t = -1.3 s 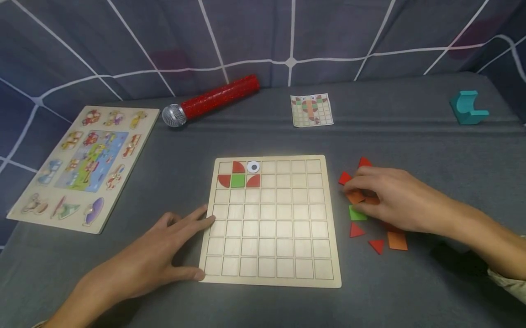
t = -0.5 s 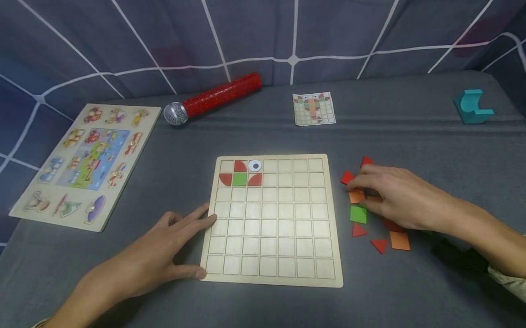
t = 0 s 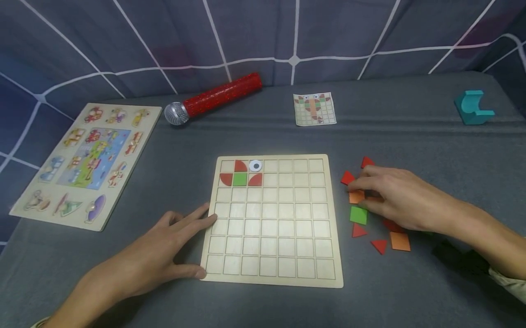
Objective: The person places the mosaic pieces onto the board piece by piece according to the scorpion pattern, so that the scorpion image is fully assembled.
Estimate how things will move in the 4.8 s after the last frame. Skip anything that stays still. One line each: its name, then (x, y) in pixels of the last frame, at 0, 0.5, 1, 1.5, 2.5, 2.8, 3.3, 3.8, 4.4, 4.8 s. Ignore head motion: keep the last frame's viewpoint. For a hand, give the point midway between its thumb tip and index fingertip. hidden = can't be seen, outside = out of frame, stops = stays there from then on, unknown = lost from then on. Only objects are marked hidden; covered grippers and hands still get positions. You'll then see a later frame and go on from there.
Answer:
orange square tile: (357, 196) (324, 184) (279, 176) (270, 179) stops
right hand: (353, 203) (320, 188) (274, 175) (267, 180) (271, 184) (279, 184) (318, 198) (343, 214) (353, 195) (342, 186)

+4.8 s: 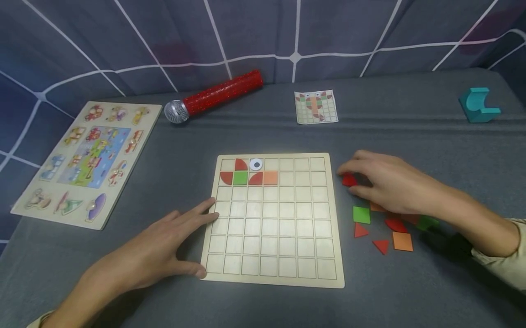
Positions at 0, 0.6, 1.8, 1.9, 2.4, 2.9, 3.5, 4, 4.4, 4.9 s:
red quarter-circle tile: (349, 179) (348, 187) (284, 178) stops
right hand: (344, 186) (345, 192) (280, 181) (281, 181) (286, 182) (297, 184) (336, 186) (373, 183) (381, 182) (376, 179)

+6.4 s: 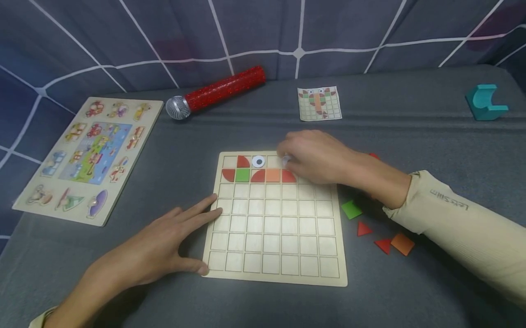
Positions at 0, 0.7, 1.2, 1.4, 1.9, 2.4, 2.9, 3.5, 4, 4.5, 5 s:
green square tile: (352, 210) (352, 210) (352, 210) (352, 210) (352, 210) (352, 210) (351, 210) (351, 213) (344, 201) (321, 183) (305, 174)
right hand: (286, 165) (283, 165) (286, 164) (286, 164) (295, 166) (330, 193) (349, 216) (347, 218) (342, 207) (321, 184) (307, 175)

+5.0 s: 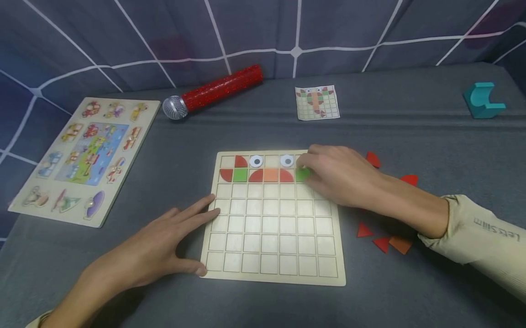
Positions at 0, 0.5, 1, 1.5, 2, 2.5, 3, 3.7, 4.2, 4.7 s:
red quarter-circle tile: (365, 205) (365, 205) (365, 205) (365, 206) (365, 207) (362, 203) (333, 183) (302, 159) stops
right hand: (304, 174) (305, 177) (325, 183) (351, 200) (361, 211) (359, 205) (330, 187) (302, 162) (302, 166) (301, 166)

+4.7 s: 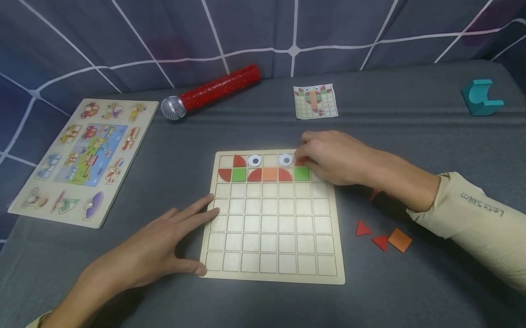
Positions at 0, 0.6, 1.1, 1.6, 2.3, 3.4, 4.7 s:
red quarter-circle tile: hidden hidden hidden (393, 189) (387, 185) (318, 170) (316, 171)
right hand: (300, 165) (327, 167) (373, 185) (385, 193) (381, 191) (317, 175) (313, 173)

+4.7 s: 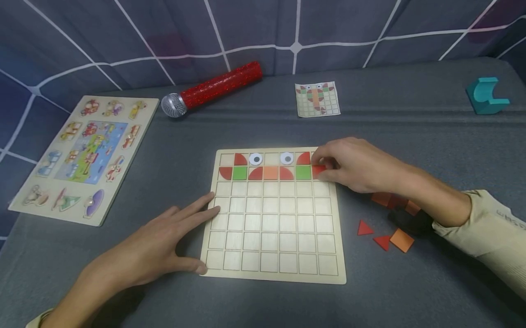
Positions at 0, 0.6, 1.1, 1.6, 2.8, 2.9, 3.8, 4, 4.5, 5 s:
red quarter-circle tile: (397, 202) (397, 202) hidden hidden (387, 194) (385, 193) (353, 187) (344, 188) hidden hidden
orange square tile: (381, 199) (381, 199) (381, 199) (381, 199) (372, 191) (369, 189) hidden hidden hidden hidden
right hand: (315, 172) (320, 175) (341, 188) (363, 196) (377, 193) (378, 188) (344, 198) (335, 198) (300, 204) (257, 192)

